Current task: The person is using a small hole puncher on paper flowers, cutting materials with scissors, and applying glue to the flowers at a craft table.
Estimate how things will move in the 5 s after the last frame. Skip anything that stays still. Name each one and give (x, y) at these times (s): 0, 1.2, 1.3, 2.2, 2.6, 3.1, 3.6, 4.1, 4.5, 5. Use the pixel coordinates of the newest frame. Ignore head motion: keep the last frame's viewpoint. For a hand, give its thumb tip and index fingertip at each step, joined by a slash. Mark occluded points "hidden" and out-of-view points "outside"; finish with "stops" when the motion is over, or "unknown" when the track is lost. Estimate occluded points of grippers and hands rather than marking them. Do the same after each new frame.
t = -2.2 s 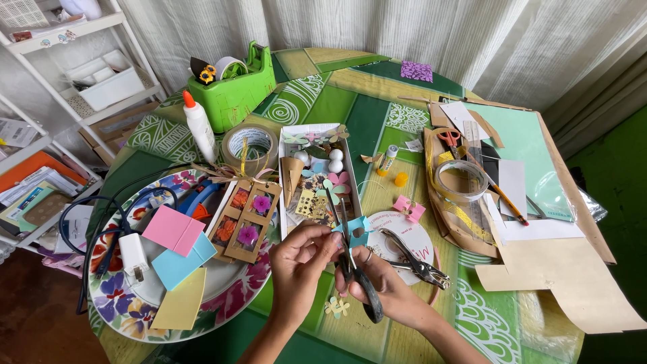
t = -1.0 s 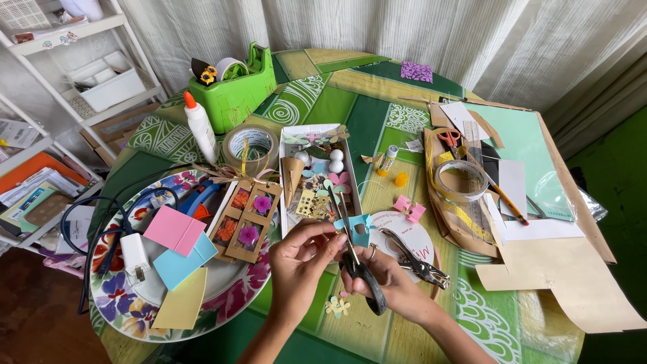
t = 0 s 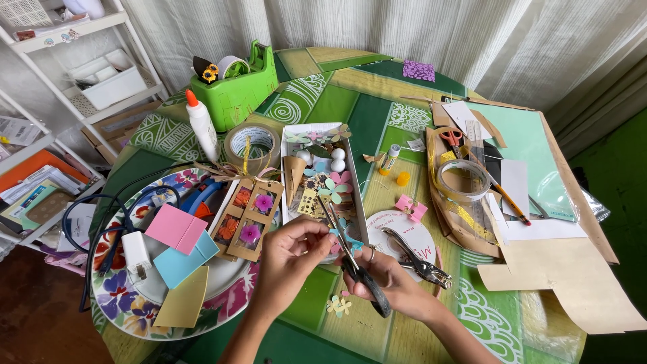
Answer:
black-handled scissors: (354, 265) (353, 258) (353, 258) (373, 242) (369, 245) (386, 233) (361, 255) (350, 264) stops
tiny blue paper circle: hidden (333, 222) (334, 222) (347, 251) (354, 257) (364, 247) (324, 217) (331, 221) (335, 224) (335, 223)
left hand: (333, 241)/(336, 239) (334, 231)/(337, 231) (333, 232)/(336, 232) (345, 260)/(347, 259) (350, 268)/(348, 271) (362, 254)/(365, 252) (321, 226)/(325, 224) (326, 228)/(330, 225) (330, 232)/(336, 229) (331, 231)/(335, 229)
right hand: (353, 288)/(343, 271) (348, 274)/(335, 257) (349, 274)/(337, 258) (359, 259)/(359, 245) (356, 265)/(358, 244) (367, 252)/(371, 233) (357, 277)/(344, 258) (349, 284)/(334, 264) (346, 283)/(329, 255) (346, 282)/(331, 255)

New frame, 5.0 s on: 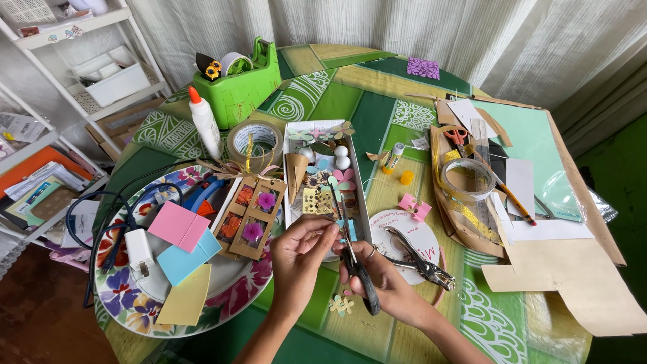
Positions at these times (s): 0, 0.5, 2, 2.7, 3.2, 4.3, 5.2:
black-handled scissors: (354, 259) (357, 260) (361, 257) (385, 233) (388, 231) (384, 234) (362, 254)
tiny blue paper circle: (340, 222) (337, 227) (337, 222) (365, 251) (359, 239) (356, 244) (333, 222)
left hand: (335, 231)/(339, 228) (333, 234)/(336, 232) (332, 229)/(335, 230) (366, 254)/(367, 252) (357, 247)/(359, 245) (352, 249)/(353, 247) (330, 231)/(334, 226)
right hand: (350, 281)/(335, 254) (356, 282)/(344, 262) (358, 278)/(348, 259) (367, 254)/(371, 231) (370, 248)/(374, 229) (368, 255)/(371, 236) (361, 277)/(349, 256)

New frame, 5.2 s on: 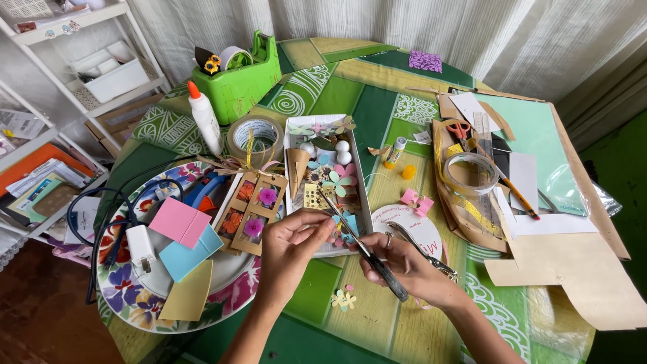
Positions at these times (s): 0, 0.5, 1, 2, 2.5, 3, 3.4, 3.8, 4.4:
left hand: (333, 227)/(337, 222) (336, 232)/(340, 227) (336, 232)/(339, 227) (340, 236)/(344, 235) (339, 234)/(342, 233) (337, 232)/(340, 233) (337, 231)/(338, 231) (335, 231)/(337, 230) (333, 230)/(336, 226)

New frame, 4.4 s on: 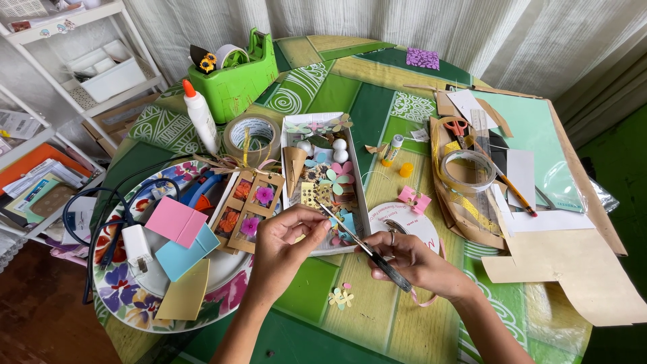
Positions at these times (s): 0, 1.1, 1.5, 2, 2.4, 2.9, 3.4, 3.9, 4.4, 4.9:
left hand: (328, 227)/(332, 224) (336, 228)/(339, 228) (338, 231)/(341, 229) (337, 231)/(340, 230) (336, 230)/(339, 230) (334, 229)/(337, 229) (336, 231)/(338, 231) (336, 235)/(338, 236) (334, 233)/(336, 233) (331, 231)/(333, 229)

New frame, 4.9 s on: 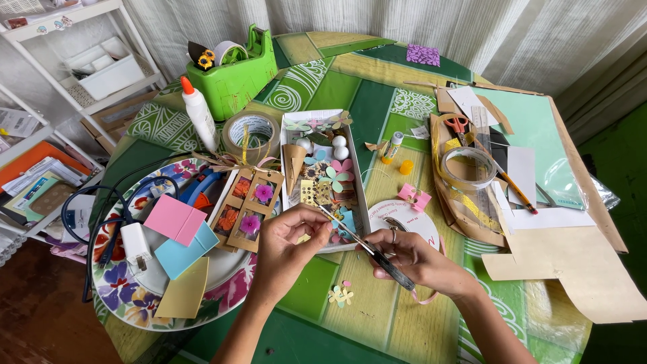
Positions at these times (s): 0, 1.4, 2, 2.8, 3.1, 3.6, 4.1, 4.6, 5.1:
black-handled scissors: (373, 252) (373, 250) (373, 250) (374, 243) (367, 245) (343, 269) (351, 264) stops
tiny blue paper circle: (335, 223) (338, 219) (336, 218) (328, 211) (323, 205) (338, 220) stops
left hand: (331, 229)/(333, 228) (337, 228)/(339, 227) (335, 226)/(337, 225) (323, 215)/(328, 215) (319, 213)/(320, 211) (334, 230)/(335, 229) (340, 231)/(342, 230) stops
right hand: (379, 264)/(360, 250) (372, 267)/(358, 248) (374, 266)/(359, 248) (369, 260)/(362, 247) (356, 262)/(349, 242) (332, 286)/(327, 265) (339, 279)/(335, 262) (340, 276)/(336, 259) (340, 276)/(338, 264)

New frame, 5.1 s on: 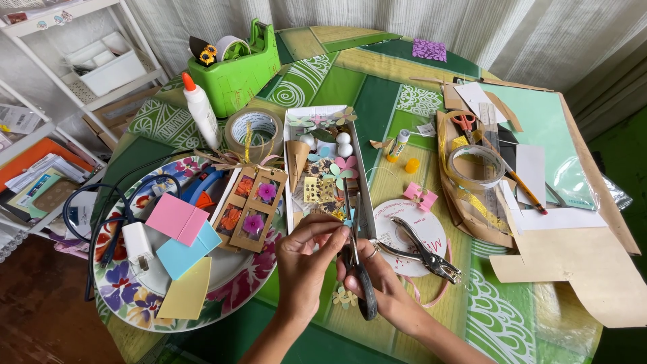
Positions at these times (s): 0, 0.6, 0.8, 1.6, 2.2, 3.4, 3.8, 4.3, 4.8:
black-handled scissors: (357, 265) (352, 265) (352, 265) (376, 247) (389, 247) (386, 229) stops
tiny blue paper circle: (348, 223) (340, 225) (339, 225) (322, 209) (324, 219) (325, 207) (328, 207) (343, 220) (354, 227)
glue stick with yellow base: (399, 146) (399, 146) (399, 146) (399, 146) (399, 146) (386, 135) (415, 119) (403, 230) (393, 231)
left hand: (344, 234)/(347, 232) (337, 233)/(338, 229) (336, 233)/(337, 230) (319, 214)/(322, 216) (324, 230)/(323, 227) (323, 215)/(312, 201) (325, 214)/(316, 201) (340, 227)/(331, 208) (350, 233)/(345, 214)
right hand: (345, 279)/(343, 266) (347, 280)/(338, 261) (347, 280)/(339, 261) (395, 243)/(398, 223) (411, 221)/(419, 217) (394, 142)/(387, 137) (418, 139)/(415, 124) (420, 238)/(415, 216) (409, 245)/(405, 222)

